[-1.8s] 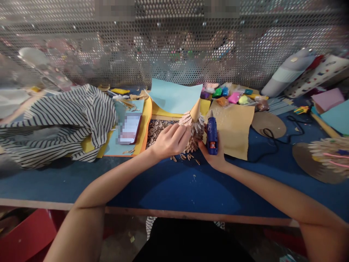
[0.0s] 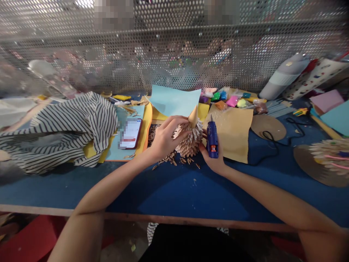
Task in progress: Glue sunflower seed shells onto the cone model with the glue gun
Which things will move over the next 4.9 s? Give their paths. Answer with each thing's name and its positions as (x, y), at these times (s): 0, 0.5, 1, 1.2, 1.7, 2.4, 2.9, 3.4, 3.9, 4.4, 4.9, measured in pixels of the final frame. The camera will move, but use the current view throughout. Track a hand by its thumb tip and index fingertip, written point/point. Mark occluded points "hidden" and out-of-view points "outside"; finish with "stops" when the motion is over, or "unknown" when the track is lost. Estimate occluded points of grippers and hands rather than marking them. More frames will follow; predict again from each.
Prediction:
left hand: (190, 130)/(189, 123) (187, 132)/(191, 129) (186, 132)/(191, 131) (186, 132)/(191, 130) (188, 135)/(190, 127) (184, 132)/(191, 130) stops

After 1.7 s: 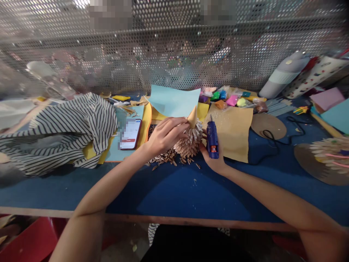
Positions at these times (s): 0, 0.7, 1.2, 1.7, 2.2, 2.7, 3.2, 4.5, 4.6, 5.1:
left hand: (188, 135)/(190, 127) (184, 132)/(190, 130) (184, 133)/(190, 130) (184, 133)/(190, 131) (183, 132)/(189, 130) (183, 132)/(189, 130) (183, 133)/(189, 131) (183, 134)/(187, 133) stops

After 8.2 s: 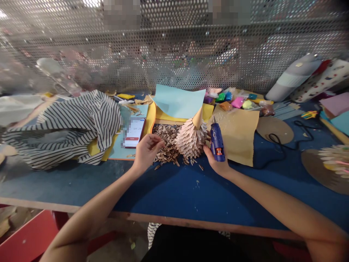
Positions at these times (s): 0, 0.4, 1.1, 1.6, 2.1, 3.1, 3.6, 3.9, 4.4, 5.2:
blue hot glue gun: (217, 141) (218, 142) (218, 142) (218, 140) (228, 139) (217, 167) stops
sunflower seed shell: hidden hidden hidden hidden (167, 144) (185, 147) stops
left hand: (165, 142)/(159, 141) (165, 143)/(161, 144) (174, 156)/(176, 157) (170, 150)/(171, 153) (169, 143)/(168, 147) (190, 148)/(181, 154) (188, 150)/(182, 151) (184, 149)/(182, 150) (184, 150)/(179, 152) (184, 150)/(181, 154)
right hand: (203, 148)/(206, 136) (203, 148)/(206, 136) (203, 148)/(206, 136) (203, 145)/(206, 134) (211, 142)/(212, 138) (205, 166)/(207, 167) (207, 166)/(210, 171) (206, 166)/(214, 173) (206, 166)/(214, 174) (206, 164)/(219, 175)

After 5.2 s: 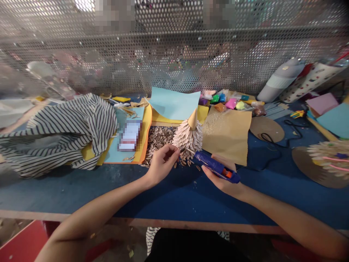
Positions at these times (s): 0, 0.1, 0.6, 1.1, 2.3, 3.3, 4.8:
blue hot glue gun: (215, 167) (215, 167) (213, 167) (213, 167) (220, 167) (211, 138) (211, 139)
left hand: (180, 151)/(178, 156) (180, 152)/(178, 156) (180, 152)/(178, 157) (179, 151)/(177, 156) (179, 151)/(177, 156) (190, 138)/(190, 142) (189, 139)/(198, 136)
right hand: (203, 164)/(216, 175) (203, 164)/(215, 175) (201, 165)/(214, 176) (201, 165)/(214, 175) (206, 163)/(213, 171) (198, 145)/(200, 137) (198, 146)/(201, 138)

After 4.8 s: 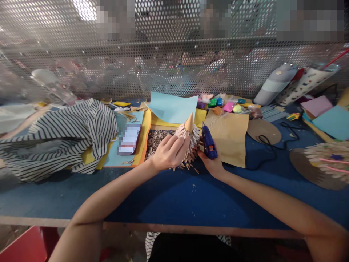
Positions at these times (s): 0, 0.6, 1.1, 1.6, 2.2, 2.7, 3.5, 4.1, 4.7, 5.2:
left hand: (187, 142)/(195, 139) (185, 139)/(187, 135) (186, 138)/(186, 129) (188, 140)/(188, 133) (187, 139)/(190, 137) (187, 138)/(189, 138) (187, 138)/(189, 138) (187, 138)/(189, 137) (187, 140)/(190, 133) (187, 138)/(189, 136)

